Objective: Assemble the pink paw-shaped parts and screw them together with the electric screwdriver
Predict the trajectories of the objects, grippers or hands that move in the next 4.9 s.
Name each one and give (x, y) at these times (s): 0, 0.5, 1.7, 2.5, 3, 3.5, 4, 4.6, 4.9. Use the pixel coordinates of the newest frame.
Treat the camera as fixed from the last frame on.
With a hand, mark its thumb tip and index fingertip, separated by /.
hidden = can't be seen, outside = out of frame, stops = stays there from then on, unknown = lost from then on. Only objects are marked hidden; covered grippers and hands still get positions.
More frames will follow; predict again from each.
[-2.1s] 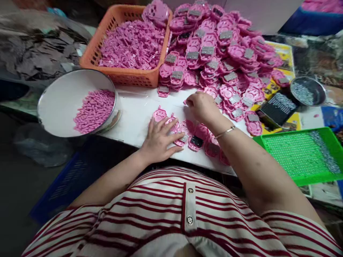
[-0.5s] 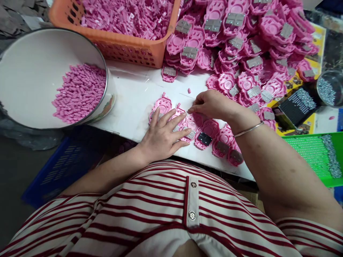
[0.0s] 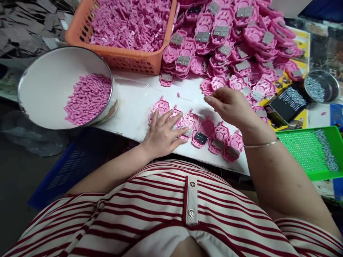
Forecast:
pink paw-shaped shell with grey plate: (160, 109) (160, 109) (176, 115) (172, 114) stops
pink paw-shaped shell with grey plate: (175, 119) (175, 119) (186, 126) stops
left hand: (186, 140)/(187, 130) (181, 134)/(179, 122) (189, 119)/(183, 98) (152, 109)/(149, 94) (159, 114)/(153, 101) (160, 115)/(155, 105) (157, 117)/(153, 108) stops
right hand: (203, 97)/(210, 105) (218, 106)/(215, 107) (221, 88)/(213, 91) (177, 84)/(178, 84) (159, 88)/(162, 92) (160, 92)/(162, 93) (163, 95)/(161, 96) (154, 90)/(160, 96) (156, 91)/(159, 93)

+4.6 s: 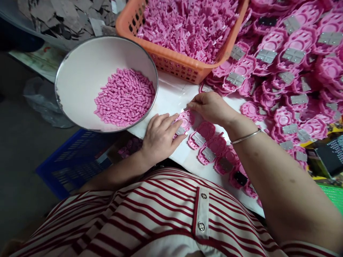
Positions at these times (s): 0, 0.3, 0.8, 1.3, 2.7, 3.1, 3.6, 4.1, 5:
pink paw-shaped shell with grey plate: (201, 135) (201, 135) (201, 135) (201, 135) (201, 139) (205, 140) stops
pink paw-shaped shell with grey plate: (251, 188) (251, 188) (251, 188) (256, 183) (256, 194) stops
pink paw-shaped shell with grey plate: hidden hidden hidden (274, 196) hidden hidden (266, 207) stops
pink paw-shaped shell with grey plate: (184, 122) (185, 122) (185, 120) (184, 119) (188, 125) (187, 130) (191, 131) stops
pink paw-shaped shell with grey plate: hidden hidden hidden hidden hidden hidden hidden (183, 109) (176, 121)
left hand: (185, 134)/(184, 122) (185, 135)/(183, 122) (192, 135)/(186, 120) (198, 125)/(197, 119) (207, 156)/(203, 129) (196, 120)/(196, 108) (193, 119)/(194, 103) (177, 112)/(178, 98) (179, 133)/(177, 115)
right hand: (188, 104)/(192, 111) (188, 104)/(190, 105) (218, 99)/(217, 102) (260, 193)/(279, 185) (236, 122)/(229, 122) (218, 106)/(215, 103) (207, 105)/(203, 104) (200, 110)/(195, 109) (186, 95)/(187, 98)

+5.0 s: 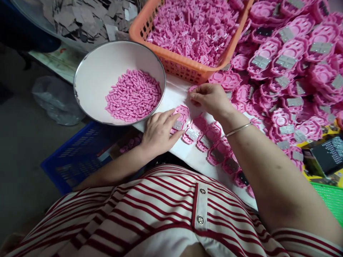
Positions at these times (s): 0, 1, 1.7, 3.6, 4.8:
right hand: (189, 96)/(191, 99) (182, 102)/(186, 104) (208, 57)/(207, 57) unknown

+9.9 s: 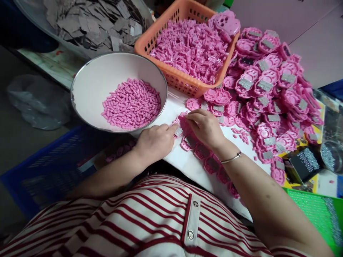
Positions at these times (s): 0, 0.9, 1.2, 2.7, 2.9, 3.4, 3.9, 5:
handful of small pink plastic pieces: hidden hidden hidden (178, 145) (178, 148) (180, 159) (183, 161) hidden
small pink plastic lever: hidden hidden hidden (190, 135) (188, 142) (208, 146) (203, 153) (198, 129)
left hand: (169, 134)/(176, 124) (171, 133)/(176, 126) (171, 133)/(175, 127) (195, 127)/(193, 130) (193, 127)/(190, 128) (204, 138)/(198, 145) (203, 146)/(197, 150) (184, 151)/(191, 141)
right hand: (187, 118)/(183, 117) (188, 120)/(183, 119) (188, 123)/(185, 123) (193, 134)/(196, 127) (187, 139)/(191, 138) (209, 147)/(210, 148) (213, 159)/(208, 154) (203, 130)/(198, 126)

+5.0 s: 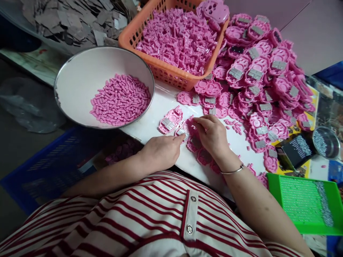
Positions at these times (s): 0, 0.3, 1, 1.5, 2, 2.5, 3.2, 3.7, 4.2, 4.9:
handful of small pink plastic pieces: hidden hidden hidden hidden (177, 151) (182, 160) (180, 174) hidden hidden hidden
small pink plastic lever: hidden hidden hidden hidden hidden (203, 146) (195, 155) (214, 161) (233, 167) (203, 130)
left hand: (177, 145)/(184, 134) (177, 145)/(184, 134) (176, 144)/(183, 134) (180, 141)/(187, 129) (194, 132)/(199, 129) (202, 142)/(202, 141) (200, 153)/(193, 162) unknown
right hand: (196, 122)/(191, 119) (193, 123)/(190, 123) (195, 124)/(193, 123) (194, 124)/(194, 121) (189, 145)/(185, 143) (208, 144)/(202, 148) (194, 166)/(192, 151) (198, 177)/(188, 161) (234, 177)/(225, 164) (207, 133)/(202, 129)

